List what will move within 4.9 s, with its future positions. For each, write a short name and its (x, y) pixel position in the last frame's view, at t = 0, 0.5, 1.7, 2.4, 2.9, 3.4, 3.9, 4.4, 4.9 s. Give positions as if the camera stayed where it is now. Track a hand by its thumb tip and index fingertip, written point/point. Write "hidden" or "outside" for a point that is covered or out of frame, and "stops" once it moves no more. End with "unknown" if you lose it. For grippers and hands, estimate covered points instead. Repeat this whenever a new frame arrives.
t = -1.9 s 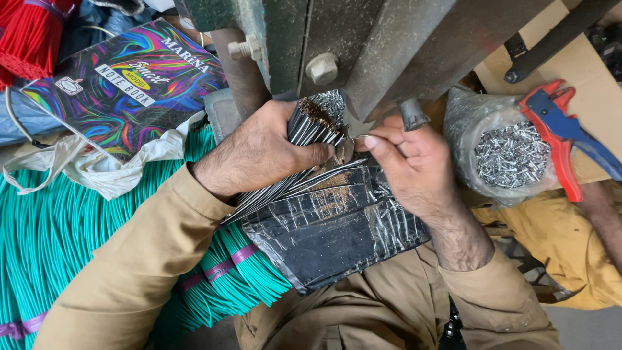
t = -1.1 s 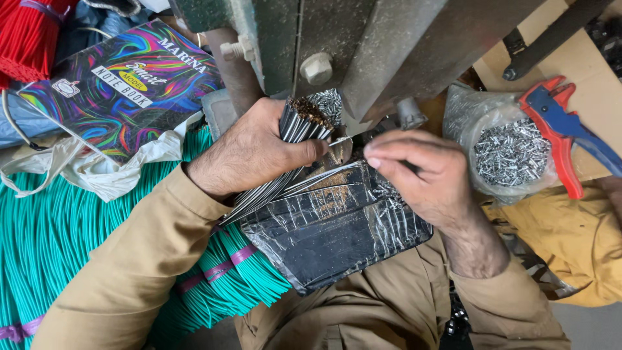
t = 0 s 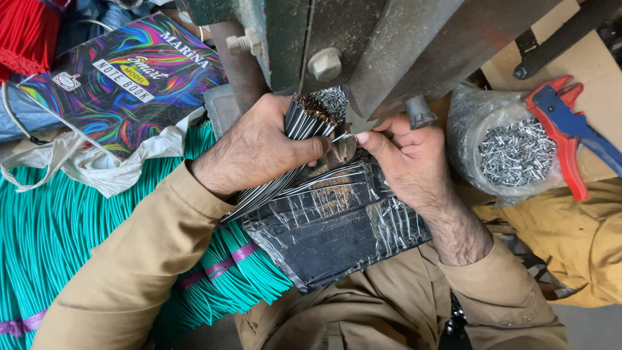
bundle of black-and-white striped wires: (297, 143) (295, 143) (298, 142) (296, 133) (310, 132) (309, 132) (304, 137) (303, 138) (298, 142)
left hand: (326, 148)/(324, 145) (323, 148)/(327, 139) (328, 147)/(328, 137) (324, 138)/(332, 128) (333, 140)/(326, 124) (332, 140)/(325, 125) (327, 144)/(329, 134) (325, 144)/(330, 129) (327, 148)/(328, 136)
right hand: (363, 136)/(363, 136) (364, 141)/(361, 136) (370, 133)/(372, 136) (347, 97)/(342, 85) (355, 94)/(347, 76) (359, 99)/(347, 79) (346, 98)/(341, 80) (382, 128)/(376, 121) (363, 137)/(362, 134)

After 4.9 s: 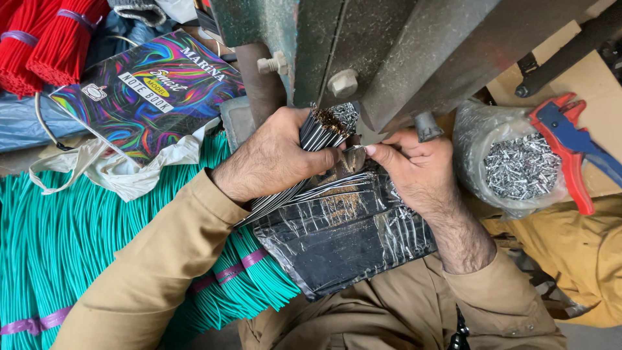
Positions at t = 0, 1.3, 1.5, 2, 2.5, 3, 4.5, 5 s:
left hand: (336, 159)/(337, 147) (340, 164)/(337, 161) (338, 161)/(333, 160) (339, 159)/(335, 153) (338, 161)/(335, 156) (338, 165)/(335, 153) (342, 165)/(336, 157) (336, 158)/(338, 150)
right hand: (371, 149)/(370, 146) (413, 162)/(411, 158) (400, 148)/(394, 144) (372, 150)/(371, 148) (392, 178)/(391, 169) (402, 159)/(400, 153) (409, 153)/(404, 152) (371, 149)/(368, 146)

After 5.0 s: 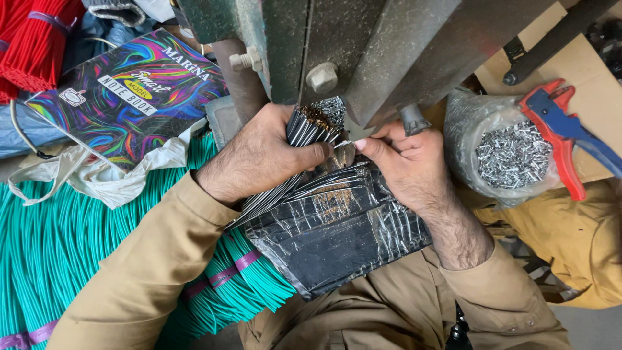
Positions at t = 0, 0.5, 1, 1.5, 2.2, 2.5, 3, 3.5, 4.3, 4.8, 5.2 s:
right hand: (362, 143)/(360, 141) (379, 166)/(374, 158) (394, 152)/(391, 148) (363, 142)/(361, 140) (387, 186)/(385, 174) (390, 163)/(389, 157) (365, 141)/(364, 140) (362, 146)/(362, 144) (404, 146)/(395, 141) (364, 143)/(361, 139) (364, 144)/(363, 139)

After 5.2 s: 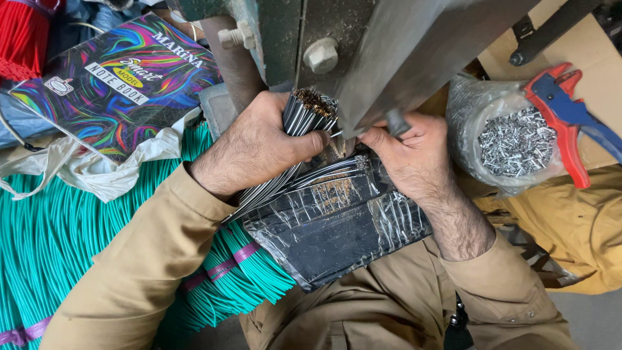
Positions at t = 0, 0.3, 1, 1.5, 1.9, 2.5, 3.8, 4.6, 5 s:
right hand: (363, 132)/(363, 127) (373, 153)/(370, 144) (377, 137)/(373, 128) (363, 130)/(364, 127) (388, 162)/(383, 152) (392, 129)/(388, 125) (413, 170)/(412, 159) (364, 131)/(364, 129) (390, 153)/(384, 146)

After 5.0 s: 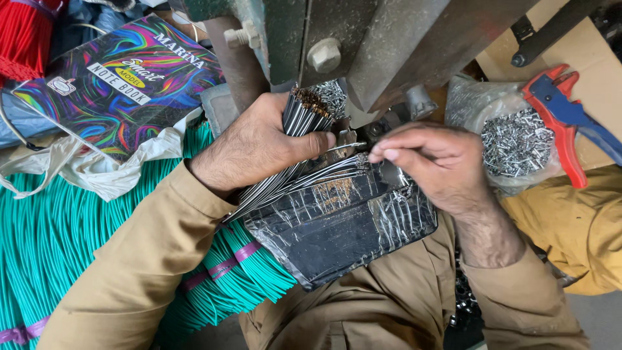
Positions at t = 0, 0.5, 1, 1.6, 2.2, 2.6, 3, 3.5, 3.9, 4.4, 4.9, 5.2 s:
right hand: (389, 153)/(384, 146) (402, 143)/(403, 135) (362, 129)/(362, 126) (384, 152)/(380, 143) (405, 161)/(398, 153) (401, 156)/(404, 149) (369, 130)/(375, 128) (370, 126)/(371, 127) (365, 133)/(367, 135) (394, 177)/(397, 164) (381, 135)/(379, 128) (363, 129)/(361, 124)

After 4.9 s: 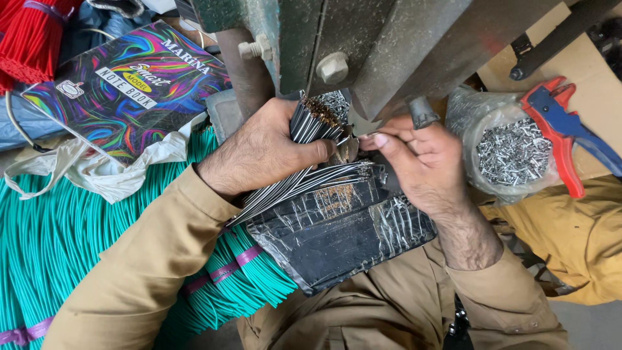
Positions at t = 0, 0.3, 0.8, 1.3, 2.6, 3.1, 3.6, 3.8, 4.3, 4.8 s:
right hand: (382, 143)/(380, 136) (365, 136)/(363, 132) (372, 148)/(367, 139) (391, 164)/(392, 156) (421, 213)/(412, 208) unknown

